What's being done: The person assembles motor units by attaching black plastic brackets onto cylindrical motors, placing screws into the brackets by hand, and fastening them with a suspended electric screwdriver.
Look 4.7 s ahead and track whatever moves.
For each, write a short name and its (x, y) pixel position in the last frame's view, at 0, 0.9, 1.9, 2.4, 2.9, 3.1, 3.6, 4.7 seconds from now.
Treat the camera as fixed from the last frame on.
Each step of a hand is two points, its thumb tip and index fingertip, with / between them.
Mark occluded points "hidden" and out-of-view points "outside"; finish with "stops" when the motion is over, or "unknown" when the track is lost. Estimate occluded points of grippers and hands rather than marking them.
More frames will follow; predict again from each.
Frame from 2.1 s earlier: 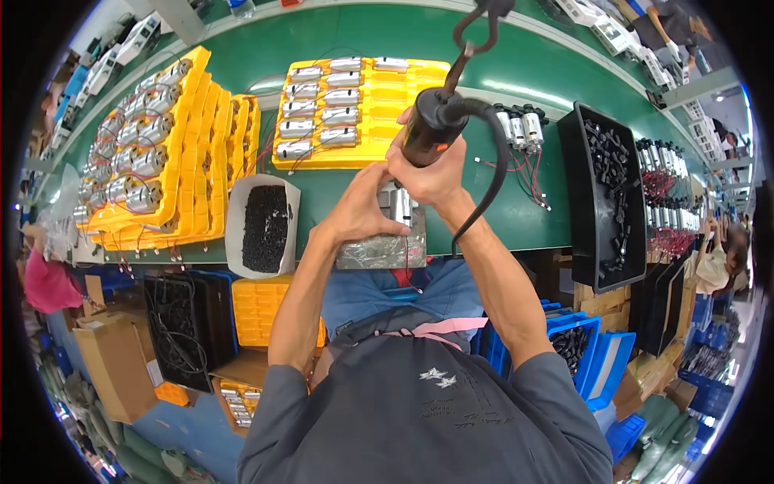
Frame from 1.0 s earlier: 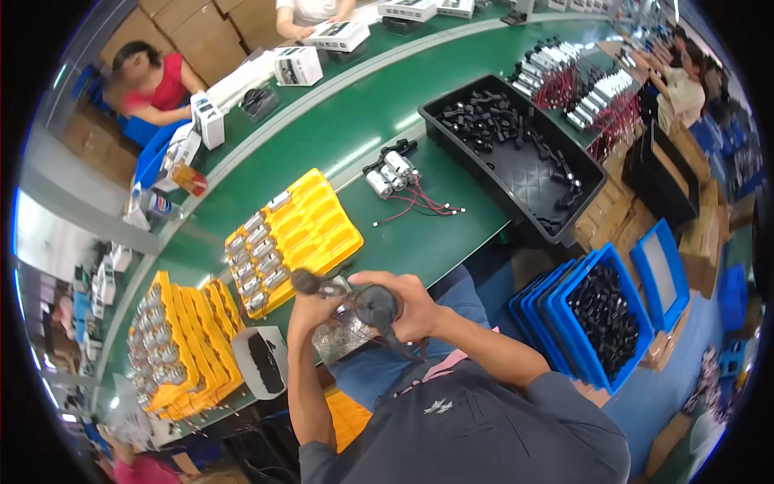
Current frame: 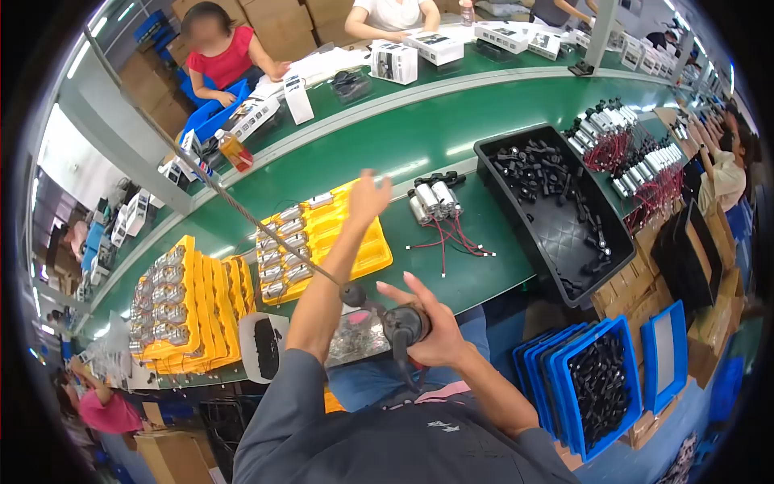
black suspended electric screwdriver: (404, 327) (345, 274) (322, 260) stops
silver cylindrical motor: (321, 200) (262, 188) (337, 368) (372, 374) (343, 381) (337, 376) (332, 372) (334, 363)
black plastic bracket: hidden hidden (566, 269) (430, 347) (360, 361) (354, 359) (351, 363) (351, 348)
left hand: (388, 179)/(371, 176) (259, 183)/(268, 183) (353, 371)/(353, 369) (383, 382)/(378, 365) (359, 388)/(336, 362) (350, 383)/(326, 359) (337, 377)/(321, 361) (337, 365)/(328, 353)
right hand: (392, 339)/(404, 271) (362, 303)/(346, 250) (575, 274)/(572, 265) (445, 352)/(421, 332) (355, 374)/(349, 350) (354, 372)/(350, 353) (348, 366)/(346, 353) (346, 356)/(346, 347)

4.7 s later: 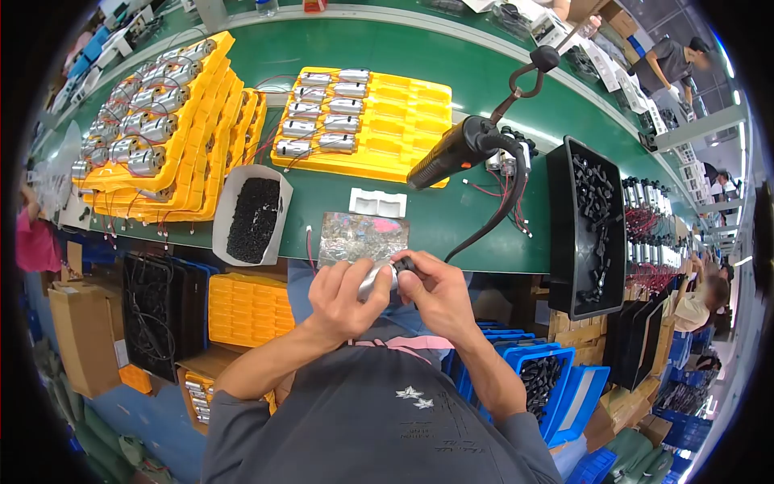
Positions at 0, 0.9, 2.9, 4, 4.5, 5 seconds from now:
black suspended electric screwdriver: (453, 151) (453, 151) (491, 210) (471, 210) (469, 151) (447, 140)
silver cylindrical motor: (379, 280) (386, 211) hidden hidden (397, 214) (395, 219)
black plastic bracket: (404, 267) (396, 192) hidden hidden hidden hidden
left hand: (375, 282)/(384, 265) (397, 228)/(378, 213) (356, 210)/(343, 195) (402, 229)/(404, 218) (403, 215)/(396, 200) (390, 207)/(387, 196)
right hand: (398, 276)/(393, 263) (396, 194)/(392, 188) (468, 226)/(490, 195) (447, 223)/(471, 196) (426, 155)/(447, 132) (408, 144)/(432, 121)

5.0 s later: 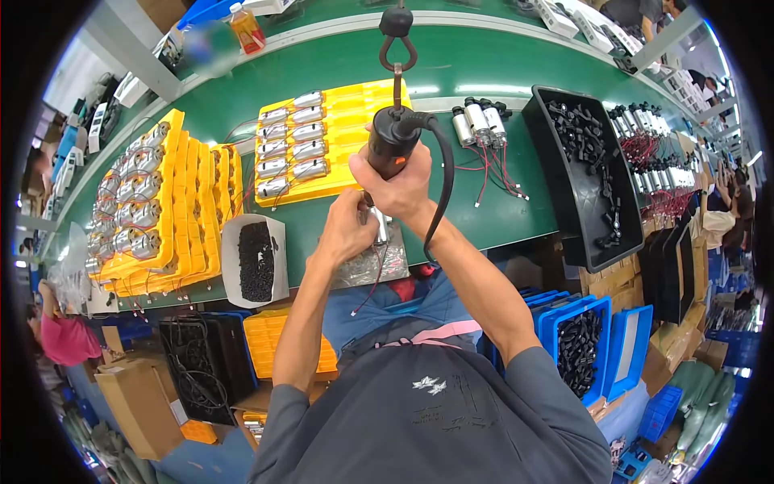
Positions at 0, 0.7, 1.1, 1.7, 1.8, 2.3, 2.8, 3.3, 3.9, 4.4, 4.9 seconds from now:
black suspended electric screwdriver: (392, 140) (385, 144) (386, 145) (378, 152) (374, 150) (378, 156) (489, 268) (486, 279) (448, 203) stops
silver cylindrical motor: (380, 225) (380, 226) (377, 222) (372, 222) (371, 223) (371, 225) (388, 218) (489, 105) hidden hidden hidden
bunch of wired motors with brackets: (479, 123) (479, 123) (479, 123) (479, 123) (479, 123) (479, 123) (479, 123) (479, 123) (487, 121) (488, 108) (446, 48)
left hand: (371, 215)/(367, 206) (373, 221)/(372, 201) (375, 229)/(367, 189) (376, 240)/(362, 184) (376, 240)/(360, 185) (379, 243)/(363, 182) (391, 225)/(377, 193) (502, 111)/(478, 96) (485, 100)/(447, 97) (501, 106)/(465, 96) (470, 43)/(436, 42)
right hand: (352, 159)/(367, 129) (343, 168)/(362, 141) (344, 169)/(361, 138) (343, 172)/(351, 138) (342, 167)/(351, 135) (350, 176)/(359, 134) (457, 278)/(486, 221) (468, 303)/(487, 236) (527, 159)/(515, 138) (500, 107)/(481, 114) (473, 43)/(453, 49)

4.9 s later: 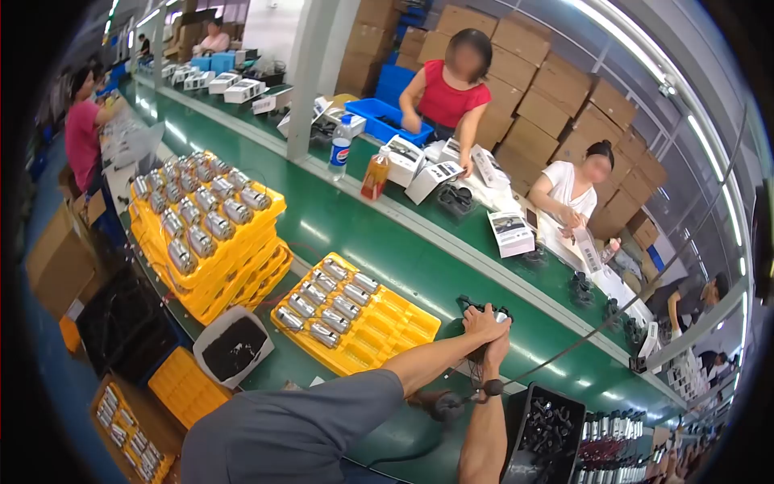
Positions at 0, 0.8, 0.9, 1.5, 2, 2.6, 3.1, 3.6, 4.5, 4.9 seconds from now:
black suspended electric screwdriver: (440, 405) (440, 405) (440, 405) (440, 405) (440, 405) (440, 405) (426, 379) (442, 403) (374, 383) (374, 383)
bunch of wired motors with brackets: (490, 317) (603, 395) stops

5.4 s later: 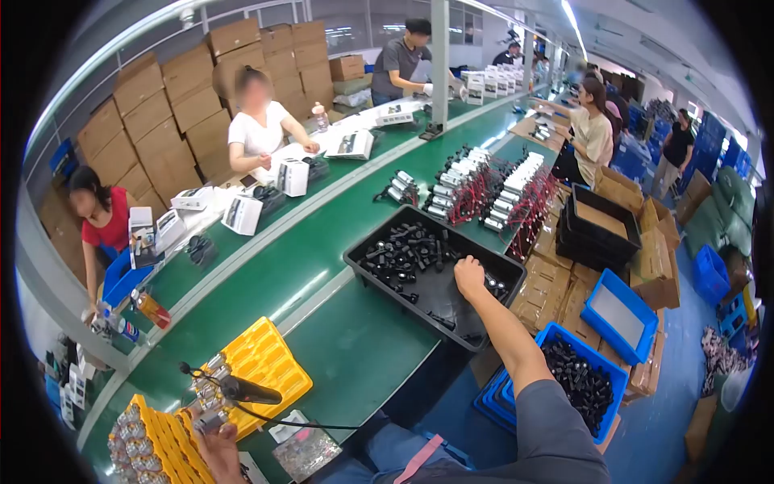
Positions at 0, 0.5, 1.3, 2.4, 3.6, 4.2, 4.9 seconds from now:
silver cylindrical motor: (208, 423) (264, 472) (307, 473) (296, 473) (301, 477) (291, 440) (285, 429)
black plastic bracket: hidden (427, 290) (277, 448) (273, 447) (273, 458) (286, 424) (277, 416)
left hand: (196, 427)/(200, 409) (256, 479)/(258, 458) (327, 482)/(295, 454) (314, 482)/(281, 465) (313, 481)/(287, 467) (305, 449)/(277, 438) (297, 432)/(285, 431)
right hand: (461, 271)/(464, 266) (449, 308)/(445, 291) (301, 455)/(293, 444) (301, 452)/(292, 440) (303, 463)/(281, 445) (287, 428)/(289, 421) (280, 417)/(281, 412)

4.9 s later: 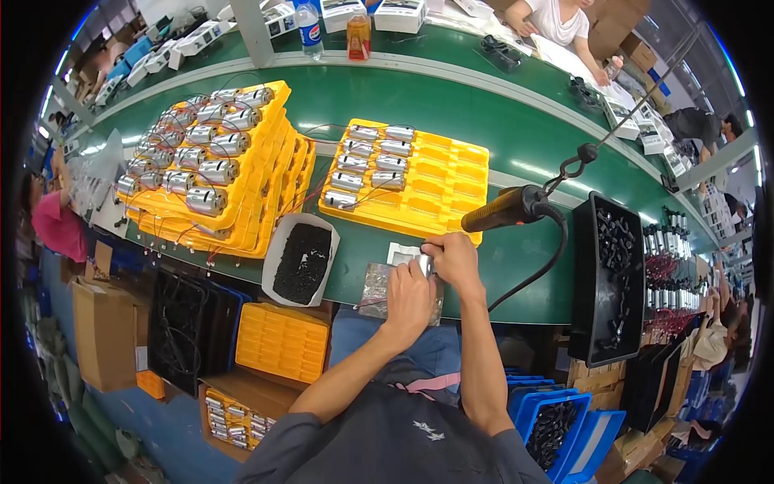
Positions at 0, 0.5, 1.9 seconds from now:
black suspended electric screwdriver: (504, 209) (504, 209) (521, 302)
silver cylindrical motor: (422, 265) (412, 269) (400, 283)
black plastic bracket: (432, 247) (421, 248) (410, 260)
left hand: (431, 279)/(420, 267) (407, 276)/(393, 260) (372, 256)/(370, 249)
right hand: (428, 249)/(430, 244) (427, 248)/(429, 240) (494, 299)/(516, 267)

